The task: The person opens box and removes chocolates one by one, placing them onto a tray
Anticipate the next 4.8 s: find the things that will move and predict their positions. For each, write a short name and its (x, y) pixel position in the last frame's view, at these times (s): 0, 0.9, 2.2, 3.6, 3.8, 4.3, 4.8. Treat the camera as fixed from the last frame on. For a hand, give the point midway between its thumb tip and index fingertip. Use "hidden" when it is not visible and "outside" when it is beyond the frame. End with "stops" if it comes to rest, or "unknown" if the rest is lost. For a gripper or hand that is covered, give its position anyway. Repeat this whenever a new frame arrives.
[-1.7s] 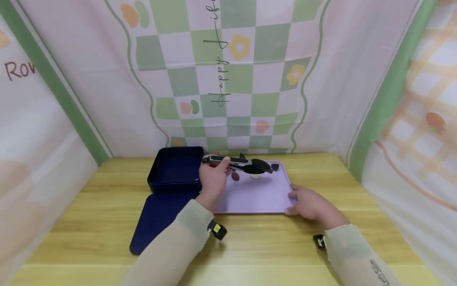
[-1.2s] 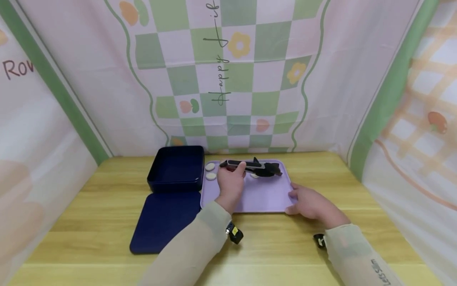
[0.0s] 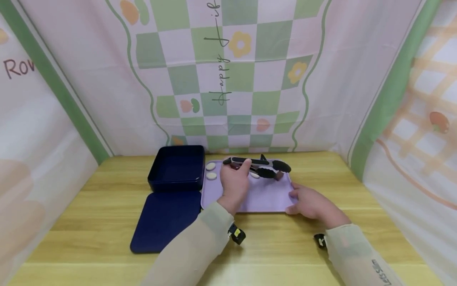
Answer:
black and steel tongs: (257, 165) (172, 141) (159, 157) (167, 150) (184, 160) (206, 172) (210, 175)
dark oval chocolate: hidden hidden hidden hidden (212, 177) (214, 186) (212, 189)
left hand: (255, 159) (176, 127) (168, 140) (173, 135) (192, 145) (217, 161) (221, 164)

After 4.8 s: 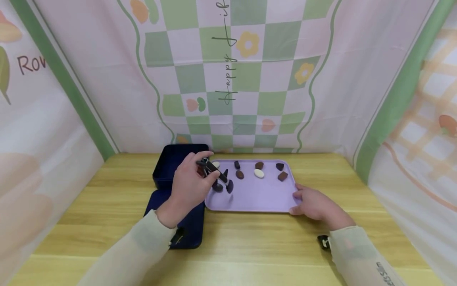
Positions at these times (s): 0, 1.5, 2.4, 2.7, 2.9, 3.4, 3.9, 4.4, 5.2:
black and steel tongs: (215, 173) (173, 148) (167, 156) (164, 155) (163, 154) (182, 154) (184, 153) (173, 150) (162, 145)
white oval chocolate: hidden hidden hidden hidden hidden hidden hidden (201, 172) (206, 162)
left hand: (226, 163) (175, 130) (174, 141) (171, 141) (172, 139) (187, 140) (191, 140) (179, 135) (160, 133)

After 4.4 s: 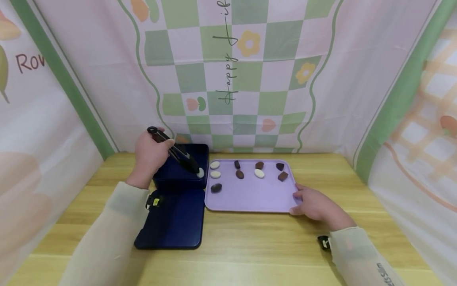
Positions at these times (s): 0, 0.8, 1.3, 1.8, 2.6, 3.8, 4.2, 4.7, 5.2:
black and steel tongs: (174, 149) (162, 145) (201, 160) (211, 166) (178, 146) (168, 153) (162, 154) (166, 152) (156, 147)
white oval chocolate: (201, 172) (207, 162) (240, 174) (244, 185) stops
left hand: (179, 135) (160, 132) (197, 145) (210, 151) (178, 131) (176, 144) (170, 147) (176, 138) (158, 134)

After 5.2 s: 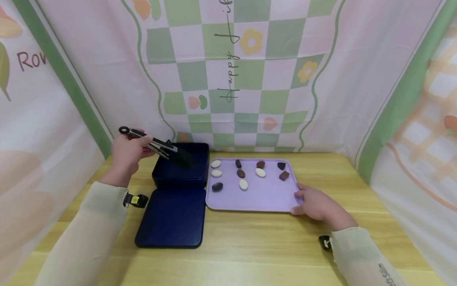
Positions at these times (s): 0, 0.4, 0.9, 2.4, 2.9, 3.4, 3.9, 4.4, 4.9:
black and steel tongs: (157, 146) (178, 152) (220, 163) (238, 167) (221, 154) (138, 142) (117, 169) (122, 182) (125, 197)
left hand: (159, 133) (173, 142) (215, 153) (238, 156) (216, 144) (130, 138) (116, 165) (126, 186) (131, 214)

